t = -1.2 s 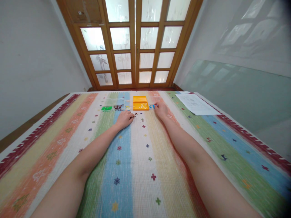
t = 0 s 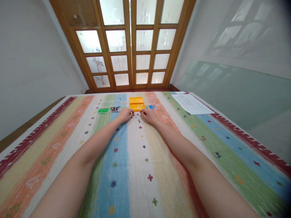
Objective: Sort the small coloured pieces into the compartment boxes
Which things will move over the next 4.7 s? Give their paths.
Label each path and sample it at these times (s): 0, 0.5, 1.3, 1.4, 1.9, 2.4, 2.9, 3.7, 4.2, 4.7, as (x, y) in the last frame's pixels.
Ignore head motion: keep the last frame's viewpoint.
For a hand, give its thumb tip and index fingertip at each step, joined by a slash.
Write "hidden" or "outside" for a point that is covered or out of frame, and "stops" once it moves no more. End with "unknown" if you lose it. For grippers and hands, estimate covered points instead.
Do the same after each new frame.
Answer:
left hand: (133, 114)/(134, 114) (132, 116)/(133, 115) (114, 110)/(115, 109) (114, 110)/(114, 109) (122, 114)/(124, 113) (128, 119)/(130, 119) (125, 116)/(127, 116) (117, 112)/(118, 111) (132, 119)/(135, 118) (128, 117)/(129, 117)
right hand: (142, 113)/(140, 114) (141, 113)/(140, 114) (137, 120)/(136, 121) (137, 121)/(136, 121) (139, 114)/(138, 115) (143, 110)/(141, 106) (140, 112)/(138, 111) (139, 115)/(136, 114) stops

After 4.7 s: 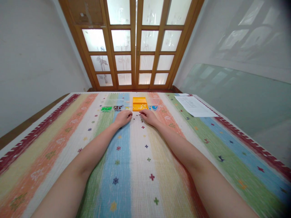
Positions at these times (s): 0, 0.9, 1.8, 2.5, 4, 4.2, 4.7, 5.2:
left hand: (131, 116)/(132, 117) (129, 115)/(131, 112) (123, 110)/(124, 109) (128, 112)/(129, 112) (141, 124)/(142, 125) (140, 124)/(142, 124) (137, 120)/(138, 121) (139, 123)/(140, 123)

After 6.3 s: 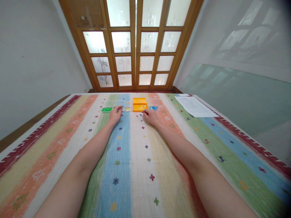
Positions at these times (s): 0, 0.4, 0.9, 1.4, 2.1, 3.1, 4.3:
left hand: (121, 110)/(123, 107) (135, 121)/(140, 118) (136, 121)/(141, 119) (135, 119)/(139, 117) (123, 110)/(125, 109) (125, 113)/(126, 112) (125, 113)/(127, 113)
right hand: (144, 113)/(142, 113) (144, 113)/(142, 113) (144, 113)/(142, 113) (144, 113)/(142, 113) (138, 120)/(136, 119) (138, 119)/(137, 120) (152, 107)/(150, 107)

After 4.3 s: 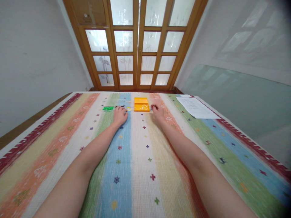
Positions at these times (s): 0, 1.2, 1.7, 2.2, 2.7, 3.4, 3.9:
left hand: (127, 113)/(128, 112) (129, 114)/(131, 111) (135, 117)/(137, 110) (136, 117)/(137, 110) (135, 117)/(136, 109) (134, 116)/(136, 110) (131, 111)/(132, 104)

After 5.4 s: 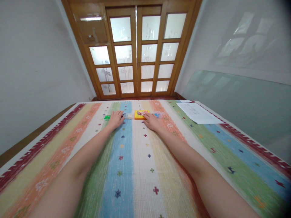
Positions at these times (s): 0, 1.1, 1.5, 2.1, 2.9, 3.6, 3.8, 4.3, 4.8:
orange plastic box with picture lid: (142, 114) (142, 114) (142, 114) (141, 115) (154, 114) (164, 113) (166, 113) stops
clear box of green pieces: (107, 117) (112, 117) (109, 118) (110, 118) (122, 117) (132, 116) (135, 116) stops
clear box of dark brown pieces: (121, 116) (121, 116) (121, 116) (121, 117) (133, 116) (143, 116) (145, 116) stops
small clear box of yellow pieces: (129, 116) (129, 116) (129, 116) (129, 116) (142, 116) (152, 116) (154, 115) stops
clear box of blue pieces: (157, 115) (157, 115) (157, 115) (158, 115) (168, 115) (178, 114) stops
left hand: (123, 118)/(124, 112) (115, 119)/(114, 114) (120, 121)/(119, 115) (111, 122)/(111, 116) (126, 122)/(124, 115) (136, 121)/(134, 114) (138, 121)/(136, 114) (135, 120)/(132, 113) (133, 120)/(133, 115)
right hand: (145, 121)/(142, 115) (145, 121)/(142, 116) (145, 121)/(143, 115) (146, 121)/(144, 115) (160, 118)/(159, 114) (171, 118)/(170, 114) (173, 118)/(172, 114) (173, 118)/(172, 114) (176, 116)/(177, 114)

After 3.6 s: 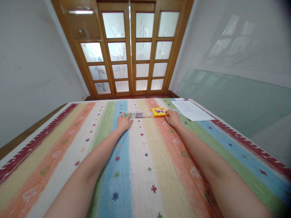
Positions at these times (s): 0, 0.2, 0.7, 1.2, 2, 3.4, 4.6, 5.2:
left hand: (132, 120)/(130, 113) (134, 120)/(131, 113) (131, 119)/(128, 112) (129, 119)/(129, 114) (130, 121)/(129, 114) (132, 125)/(132, 118) (131, 130)/(130, 123) (131, 132)/(130, 124)
right hand: (167, 116)/(166, 112) (169, 116)/(167, 112) (168, 116)/(168, 112) (172, 114)/(172, 111) (175, 115)/(176, 112) (149, 125)/(147, 123) (143, 127)/(142, 120) (141, 131)/(141, 123)

